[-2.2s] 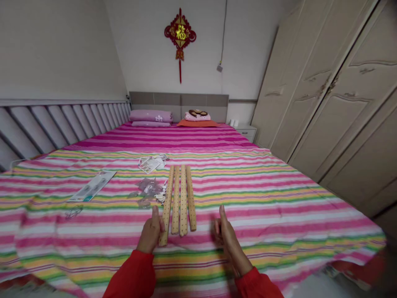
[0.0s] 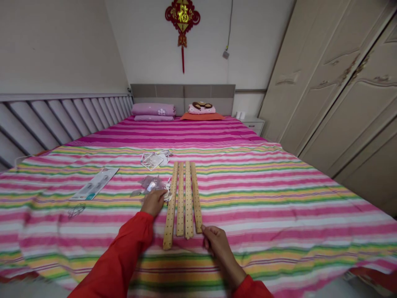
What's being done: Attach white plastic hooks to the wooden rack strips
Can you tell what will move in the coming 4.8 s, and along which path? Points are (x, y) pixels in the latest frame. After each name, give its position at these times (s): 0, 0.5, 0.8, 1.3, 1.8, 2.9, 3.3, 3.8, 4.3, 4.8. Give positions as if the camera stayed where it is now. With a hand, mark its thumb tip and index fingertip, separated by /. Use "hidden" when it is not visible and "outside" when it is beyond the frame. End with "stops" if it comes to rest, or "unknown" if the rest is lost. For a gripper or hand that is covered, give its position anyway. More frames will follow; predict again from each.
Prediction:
white plastic hook: hidden hidden (166, 198) (162, 197) (164, 205) (197, 221) (203, 222) (204, 225) (201, 223) (200, 221)
left hand: (162, 196)/(168, 191) (162, 200)/(167, 194) (162, 199)/(163, 199) (160, 197)/(155, 197) (163, 205)/(158, 204) (192, 228)/(196, 222) (196, 234)/(198, 226) (194, 233)/(196, 226) (197, 237)/(197, 225) (199, 236)/(200, 223)
right hand: (202, 223)/(207, 241) (202, 223)/(206, 241) (199, 225)/(203, 238) (202, 227)/(207, 234) (164, 210)/(162, 202) (197, 223)/(198, 222) (207, 219)/(205, 220) (206, 220)/(206, 223) (202, 218)/(202, 221) (200, 218)/(203, 219)

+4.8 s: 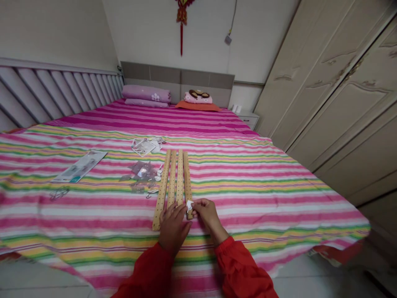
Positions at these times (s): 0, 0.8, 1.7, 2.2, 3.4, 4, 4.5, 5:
dotted wooden strip: (187, 183) (187, 183) (187, 183) (187, 183) (203, 191) stops
white plastic hook: (189, 206) (189, 206) (190, 208) (189, 207) (202, 214) stops
left hand: (188, 219)/(189, 207) (188, 217)/(191, 209) (188, 217)/(190, 207) (181, 215)/(187, 202) (197, 219)/(201, 207) (198, 217)/(200, 211) (198, 218)/(201, 212) (197, 213)/(198, 216)
right hand: (190, 203)/(193, 204) (192, 202)/(193, 202) (189, 200)/(195, 203) (191, 214)/(195, 213) (202, 223)/(202, 221) (204, 212)/(203, 210) (207, 209)/(205, 210) (202, 208)/(205, 214)

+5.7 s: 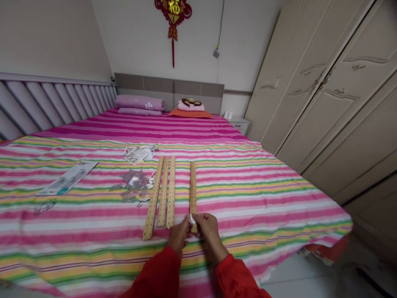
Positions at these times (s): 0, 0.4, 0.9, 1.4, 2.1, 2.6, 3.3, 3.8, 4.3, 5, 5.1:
white plastic hook: hidden hidden hidden (139, 203) (138, 202) (144, 202) (152, 204) (171, 204) (185, 210) (193, 209) (191, 211)
left hand: (191, 212)/(193, 225) (194, 215)/(192, 229) (189, 222)/(191, 236) (140, 204)/(137, 204) (137, 200)/(134, 202) (143, 201)/(140, 204) (140, 200)/(139, 202) (144, 199)/(144, 195) (183, 211)/(184, 209) (193, 214)/(190, 212) (192, 213)/(191, 214)
right hand: (192, 213)/(196, 219) (191, 216)/(195, 225) (191, 216)/(193, 226) (202, 213)/(202, 225) (185, 215)/(186, 219) (146, 208)/(151, 197) (150, 207)/(151, 205) (173, 201)/(173, 203) (185, 203)/(183, 210) (190, 210)/(194, 200) (190, 212)/(193, 201)

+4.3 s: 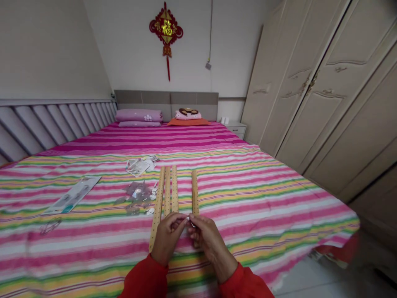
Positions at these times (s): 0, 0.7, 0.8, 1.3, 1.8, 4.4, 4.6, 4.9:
white plastic hook: (189, 219) (198, 217) (195, 219) (197, 213) (196, 214) (198, 219) (197, 216) (197, 216)
left hand: (187, 220)/(188, 218) (197, 222)/(195, 221) (196, 221)/(195, 222) (197, 210)/(196, 213) (196, 211)/(194, 214) (194, 213)/(192, 207) (189, 210)/(189, 207) (149, 211)/(150, 207)
right hand: (189, 212)/(188, 219) (195, 219)/(198, 208) (195, 221)/(197, 209) (199, 209)/(198, 210) (198, 210)/(200, 212) unknown

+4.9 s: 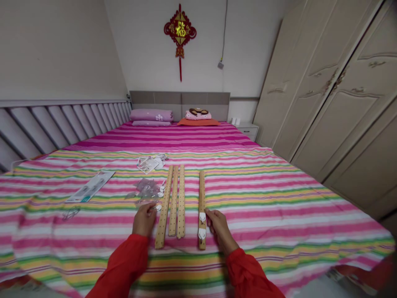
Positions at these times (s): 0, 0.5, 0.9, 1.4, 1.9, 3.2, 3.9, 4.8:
white plastic hook: (158, 207) (156, 207) (184, 209) (200, 216) (204, 211) (202, 203) stops
left hand: (157, 208)/(157, 204) (154, 208)/(155, 207) (184, 214)/(181, 213) (198, 218)/(196, 219) (203, 212)/(200, 212) (200, 203)/(200, 202) (201, 204)/(200, 202) (202, 205)/(201, 205)
right hand: (206, 207)/(210, 218) (207, 207)/(210, 218) (197, 217)/(202, 205) (202, 212)/(202, 209) (206, 205)/(206, 208) (203, 201)/(204, 201) (203, 201)/(206, 201) (203, 203)/(206, 204)

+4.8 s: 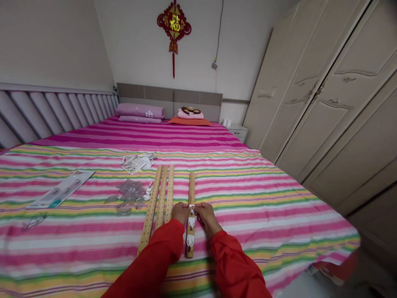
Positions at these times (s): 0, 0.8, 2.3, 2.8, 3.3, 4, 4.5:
white plastic hook: hidden hidden (143, 197) (167, 198) (191, 203) (193, 201) (194, 195)
left hand: (191, 208)/(190, 208) (187, 207)/(186, 208) (141, 194)/(141, 193) (163, 200)/(163, 199) (192, 202)/(189, 204) (197, 202)/(194, 194) (197, 195)/(194, 196)
right hand: (192, 206)/(196, 207) (192, 204)/(196, 210) (197, 200)/(198, 209) (199, 203)/(199, 206) (191, 207)/(193, 207) (197, 204)/(196, 206) (197, 194)/(196, 196)

